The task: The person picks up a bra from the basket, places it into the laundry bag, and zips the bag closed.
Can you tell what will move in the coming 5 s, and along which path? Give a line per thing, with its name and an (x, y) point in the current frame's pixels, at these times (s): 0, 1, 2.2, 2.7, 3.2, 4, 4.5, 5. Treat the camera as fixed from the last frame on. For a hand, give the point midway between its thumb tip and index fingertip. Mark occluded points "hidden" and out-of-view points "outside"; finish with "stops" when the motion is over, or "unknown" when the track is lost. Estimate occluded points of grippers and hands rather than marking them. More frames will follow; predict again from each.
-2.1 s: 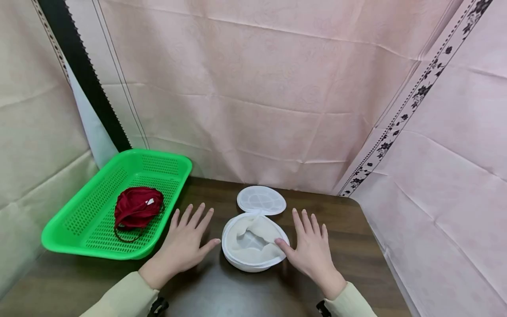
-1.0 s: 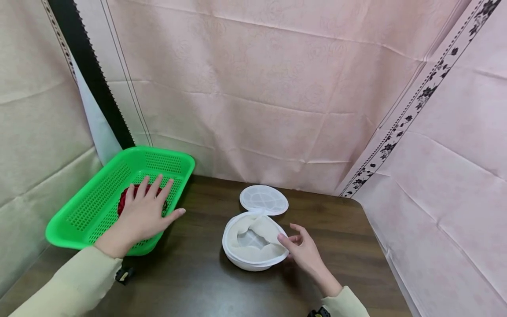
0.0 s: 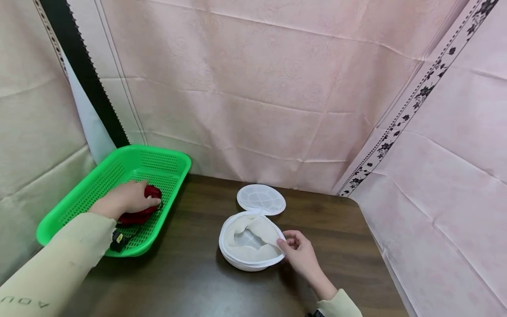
red bra: (145, 204) (144, 196) (161, 186) (176, 180) (202, 185) (239, 212) (254, 224) (248, 229)
left hand: (151, 191) (138, 199) (152, 190) (167, 186) (192, 194) (230, 223) (246, 236) (244, 246)

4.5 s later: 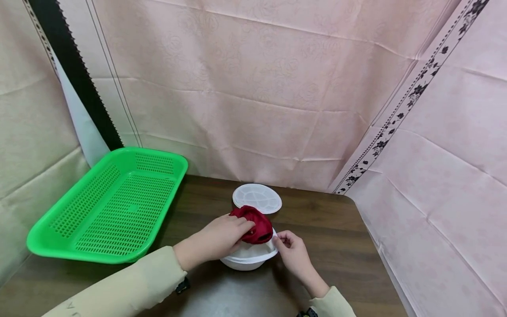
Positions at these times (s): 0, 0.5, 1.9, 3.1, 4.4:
red bra: (254, 225) (248, 231) (238, 233) (239, 232) (231, 225)
left hand: (245, 236) (243, 246) (223, 224) (227, 228) (210, 215)
right hand: (271, 239) (270, 237) (272, 236) (272, 234) (278, 225)

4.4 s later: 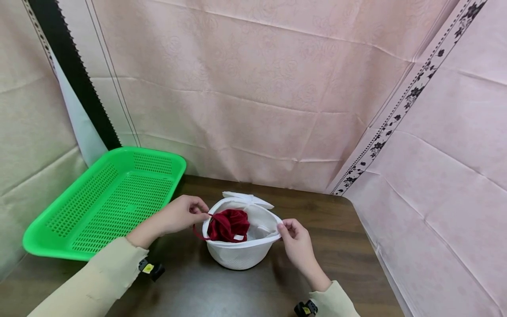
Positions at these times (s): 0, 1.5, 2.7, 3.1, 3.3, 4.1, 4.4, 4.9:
red bra: (229, 225) (239, 223) (233, 229) stops
left hand: (208, 215) (237, 234) (224, 185) (224, 188) (223, 192) (226, 193) (225, 190) (225, 187)

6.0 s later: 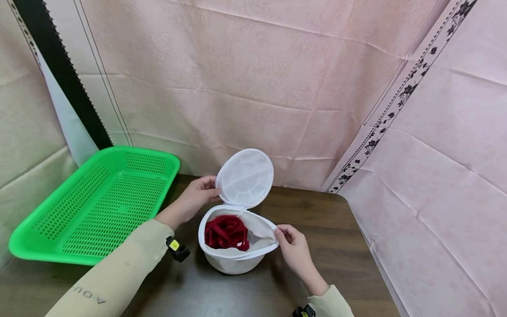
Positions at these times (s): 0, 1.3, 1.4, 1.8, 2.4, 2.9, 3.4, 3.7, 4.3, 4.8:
white mesh laundry bag: (237, 239) (241, 237) (241, 237) (240, 237) (239, 238) (237, 238) (236, 242) (234, 244) (232, 250) (233, 254)
left hand: (221, 187) (217, 214) (216, 215) (215, 215) (220, 203) (225, 210) (229, 215) (228, 219) (227, 226) (230, 229)
right hand: (272, 231) (275, 229) (275, 228) (275, 227) (272, 229) (268, 231) (265, 234) (264, 235) (258, 224) (251, 221)

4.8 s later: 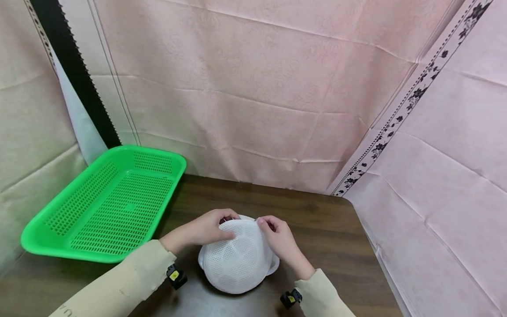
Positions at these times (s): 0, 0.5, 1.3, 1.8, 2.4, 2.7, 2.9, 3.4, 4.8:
left hand: (235, 230) (238, 228) (236, 224) (241, 221) (241, 223) (241, 222) (241, 222) (240, 222) (246, 220)

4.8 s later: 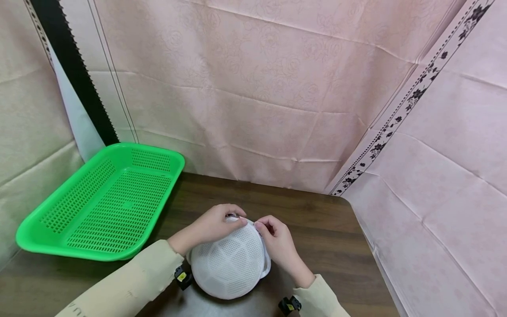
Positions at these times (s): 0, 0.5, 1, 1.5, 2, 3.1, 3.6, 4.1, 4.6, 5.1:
left hand: (244, 219) (243, 225) (243, 224) (243, 224) (240, 220) (240, 218) (239, 221) (238, 221) (234, 215) (246, 224)

